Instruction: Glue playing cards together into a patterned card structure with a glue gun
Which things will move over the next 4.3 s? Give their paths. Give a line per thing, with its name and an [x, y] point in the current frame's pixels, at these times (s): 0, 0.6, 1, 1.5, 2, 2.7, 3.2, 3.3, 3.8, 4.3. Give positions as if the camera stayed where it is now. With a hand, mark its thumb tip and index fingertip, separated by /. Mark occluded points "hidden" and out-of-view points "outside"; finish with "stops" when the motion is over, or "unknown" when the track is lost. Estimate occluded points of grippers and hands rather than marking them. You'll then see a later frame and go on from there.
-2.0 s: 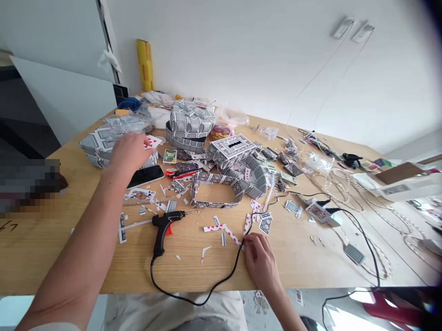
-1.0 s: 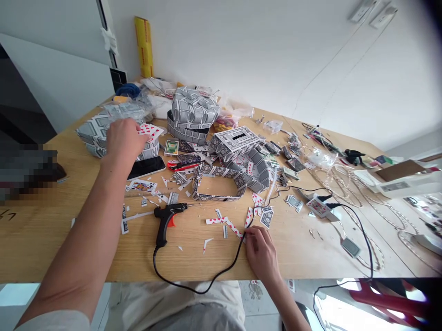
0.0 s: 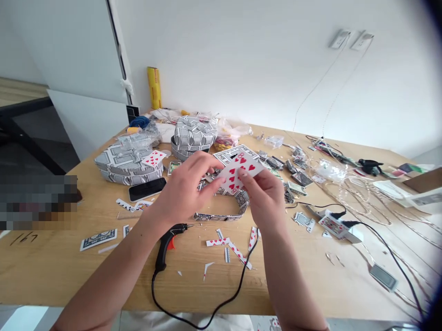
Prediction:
eight of hearts playing card: [239, 173] [225, 186] [229, 171] [236, 166] [235, 164] [237, 164] [233, 179] [233, 183] [229, 186] [228, 190]
left hand: [222, 178]/[224, 172] [222, 176]/[219, 177] [215, 173]/[226, 176] [219, 183]/[230, 179] [230, 189]/[235, 175] [229, 184]/[237, 177] [232, 183]/[230, 173] [233, 179]/[229, 170] [229, 177]/[229, 179] [231, 181]/[226, 182]
right hand: [239, 171]/[236, 172] [238, 175]/[234, 177] [250, 172]/[245, 168] [231, 192]/[237, 170] [232, 189]/[238, 174] [238, 186]/[236, 175] [235, 183]/[233, 179] [236, 181]/[236, 178] [236, 182]/[234, 180] [235, 183]/[231, 181]

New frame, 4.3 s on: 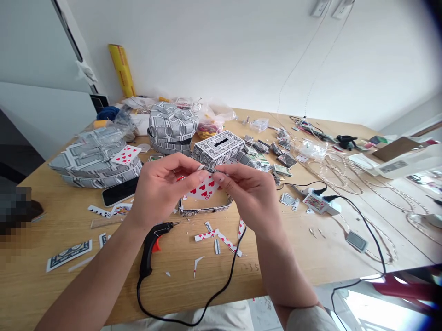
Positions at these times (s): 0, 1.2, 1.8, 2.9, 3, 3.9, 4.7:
eight of hearts playing card: [205, 186] [204, 192] [205, 192] [214, 161] [212, 160] [213, 159] [200, 160]
left hand: [207, 174]/[202, 176] [205, 171]/[201, 182] [204, 171]/[200, 182] [210, 182]/[209, 175] [209, 179]/[207, 176] [209, 183]/[209, 171] [200, 169]/[199, 165]
right hand: [213, 176]/[209, 174] [206, 178]/[203, 180] [214, 174]/[208, 174] [210, 179]/[214, 170] [209, 180]/[211, 172] [216, 171]/[212, 174] [203, 217]/[197, 203]

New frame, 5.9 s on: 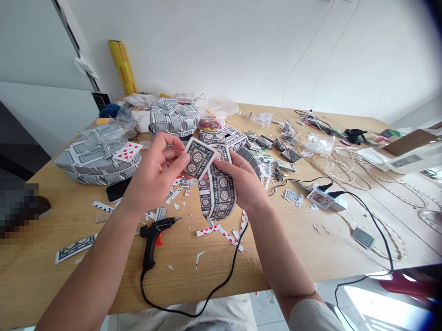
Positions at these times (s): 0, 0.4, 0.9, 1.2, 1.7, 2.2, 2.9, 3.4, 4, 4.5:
ring-shaped band of folded playing cards: [217, 182] [213, 187] [212, 190] [206, 186] [203, 186] [205, 167] [210, 159] stops
left hand: [192, 155]/[183, 152] [190, 165]/[183, 150] [189, 164]/[187, 149] [192, 160]/[194, 142] [191, 160]/[193, 145] [192, 149]/[189, 147] [202, 166]/[194, 145] [201, 165]/[198, 147] [199, 165]/[196, 148] [198, 168]/[197, 149]
right hand: [211, 157]/[209, 153] [204, 161]/[204, 158] [207, 157]/[201, 162] [202, 177]/[199, 162] [199, 184]/[199, 164] [198, 179]/[199, 159] [206, 160]/[204, 152] [207, 160]/[206, 153] [206, 161]/[204, 154] [206, 163]/[203, 157]

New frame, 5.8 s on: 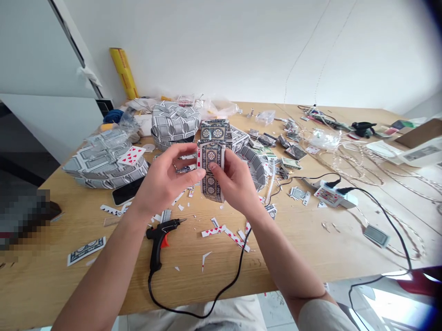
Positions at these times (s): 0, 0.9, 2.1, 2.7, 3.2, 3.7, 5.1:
eight of hearts playing card: [201, 158] [206, 158] [202, 179] [211, 208] [210, 208] [211, 207] [216, 211]
ring-shaped band of folded playing cards: [214, 161] [209, 158] [222, 184] [216, 194] [217, 195] stops
left hand: [208, 171]/[200, 150] [210, 164]/[212, 161] [195, 177]/[206, 162] [207, 209]/[207, 210] [206, 206]/[208, 210] [206, 207]/[208, 208] [212, 212]/[212, 213]
right hand: [209, 164]/[209, 165] [210, 168]/[209, 170] [201, 184]/[194, 184] [215, 213]/[211, 208] [217, 207]/[212, 208] [214, 209]/[211, 208] [214, 214]/[216, 209]

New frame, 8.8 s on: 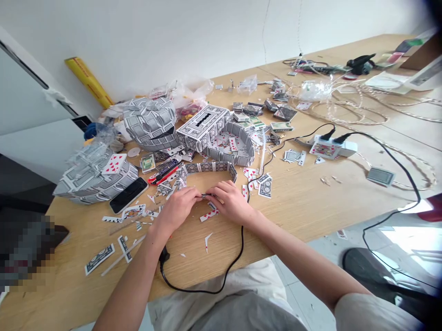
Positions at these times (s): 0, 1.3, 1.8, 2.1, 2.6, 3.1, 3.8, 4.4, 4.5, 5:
eight of hearts playing card: [204, 196] [203, 196] [202, 196] [203, 196] [203, 196] [201, 195] [203, 197] [202, 196] [200, 196] [175, 173]
ring-shaped band of folded playing cards: [209, 179] [208, 179] [209, 180] [208, 179] [208, 180] [208, 179] [208, 180] [207, 180] [208, 179] [193, 180]
left hand: [199, 195]/[201, 201] [199, 195]/[199, 199] [199, 197]/[197, 199] [198, 196]/[198, 202] [200, 196]/[198, 201] [199, 197]/[198, 197] [198, 195]/[198, 200] [198, 194]/[201, 196] [195, 193]/[200, 197] [169, 166]/[173, 160]
right hand: [206, 197]/[206, 196] [206, 196]/[206, 198] [206, 196]/[206, 197] [206, 196]/[206, 197] [206, 197]/[206, 198] [206, 196]/[207, 197] [206, 196]/[207, 198] [207, 194]/[206, 197] [204, 197]/[206, 198] [174, 167]/[175, 178]

